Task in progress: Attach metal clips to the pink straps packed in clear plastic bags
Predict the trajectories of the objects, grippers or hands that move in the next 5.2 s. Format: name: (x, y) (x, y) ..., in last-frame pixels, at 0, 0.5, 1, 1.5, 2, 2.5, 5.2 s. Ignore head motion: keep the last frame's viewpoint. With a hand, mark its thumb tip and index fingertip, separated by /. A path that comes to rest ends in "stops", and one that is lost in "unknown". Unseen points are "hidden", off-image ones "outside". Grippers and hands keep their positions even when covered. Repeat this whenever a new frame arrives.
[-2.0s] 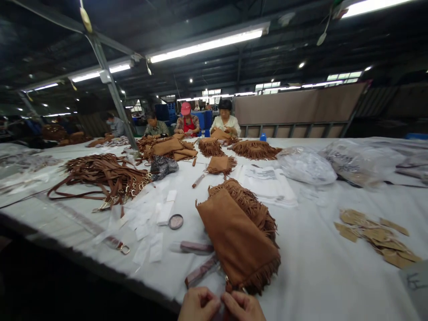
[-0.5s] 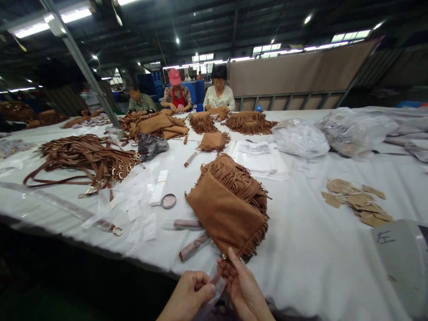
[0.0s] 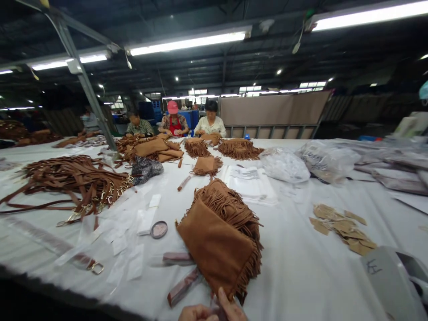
pink strap in clear plastic sleeve: outside (217, 318) outside outside outside outside outside

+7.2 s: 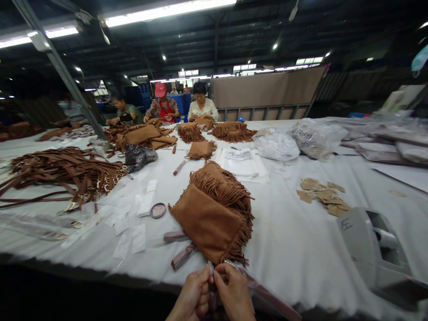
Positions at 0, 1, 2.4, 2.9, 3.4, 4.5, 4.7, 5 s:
brown fringed suede pouch: (207, 222) (207, 221) (195, 149) stops
pink strap in clear plastic sleeve: (212, 292) (207, 276) (177, 166) stops
brown fringed suede pouch: hidden hidden (219, 193) (220, 194) (220, 197) (218, 203) (205, 211) (205, 211)
pink strap in clear plastic sleeve: (184, 256) (184, 256) (184, 256) (192, 249) (202, 250) (187, 248) (200, 284) (193, 288)
left hand: (211, 261)/(210, 279) (203, 249)/(216, 271) (182, 143)/(180, 148) (209, 217)/(210, 220) (214, 228)/(213, 233) (190, 236)/(187, 237) (203, 252)/(197, 249) (201, 259)/(202, 268)
right hand: (215, 268)/(213, 276) (223, 250)/(224, 238) unknown

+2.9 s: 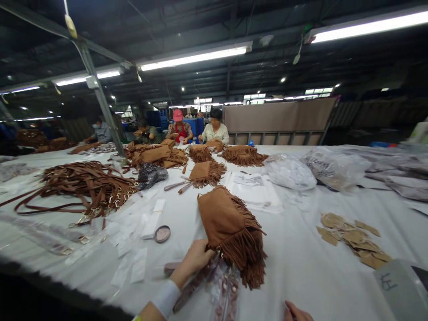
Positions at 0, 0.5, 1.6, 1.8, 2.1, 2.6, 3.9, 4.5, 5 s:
brown fringed suede pouch: (226, 223) (226, 228) (224, 235) (204, 248) stops
pink strap in clear plastic sleeve: (193, 287) (203, 292) (188, 288) outside outside outside outside outside outside
left hand: (213, 249)/(214, 252) (218, 264)/(217, 270) (192, 270)/(188, 270) (204, 294)/(198, 288) (202, 303)/(202, 315) (205, 310)/(201, 311) (193, 301)/outside (191, 300)/(194, 299) (189, 312)/(199, 302)

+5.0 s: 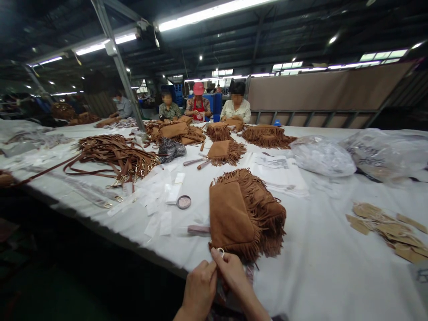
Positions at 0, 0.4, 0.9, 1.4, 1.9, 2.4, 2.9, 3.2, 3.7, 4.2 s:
pink strap in clear plastic sleeve: (215, 285) (209, 300) (210, 290) (210, 291) (204, 307) (206, 303) (213, 297) (213, 297) (199, 299) (204, 298)
left hand: (213, 267)/(221, 261) (217, 269)/(221, 274) (221, 264)/(218, 274) (221, 256)/(219, 264) (221, 262)/(216, 265) (221, 257)/(218, 265) (221, 255)/(219, 262) (218, 252)/(217, 260) (214, 262)/(208, 263) (214, 251)/(209, 261)
right hand: (214, 247)/(218, 266) (219, 244)/(221, 264) (221, 241)/(226, 261) (224, 240)/(225, 259) (217, 240)/(225, 257) unknown

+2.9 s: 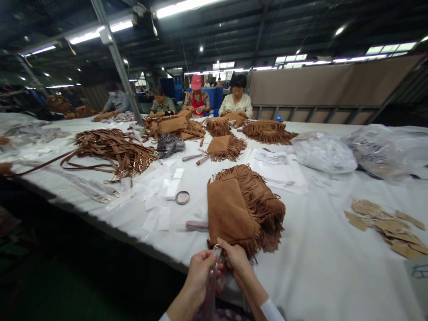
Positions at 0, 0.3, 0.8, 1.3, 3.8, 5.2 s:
pink strap in clear plastic sleeve: (211, 290) (210, 290) (198, 292) (202, 291) (204, 284) (209, 282)
left hand: (219, 250)/(218, 256) (216, 247)/(215, 254) (212, 257)/(207, 257) (212, 246)/(207, 255) (215, 262)/(211, 272) (213, 255)/(214, 270)
right hand: (217, 237)/(225, 253) (219, 234)/(225, 253) (223, 232)/(221, 254) (216, 241)/(217, 266) unknown

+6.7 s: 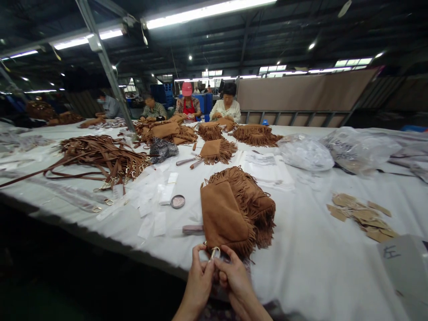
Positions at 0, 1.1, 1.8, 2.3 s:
brown fringed suede pouch: (225, 218) (225, 218) (233, 210) (244, 215)
pink strap in clear plastic sleeve: (210, 285) (204, 287) (230, 271) (252, 282)
left hand: (215, 257)/(209, 250) (213, 259)/(211, 257) (231, 247)/(227, 242) (255, 254)/(250, 248)
right hand: (214, 254)/(220, 247) (239, 241)/(241, 246) (246, 223)/(247, 236) (258, 244)/(263, 232)

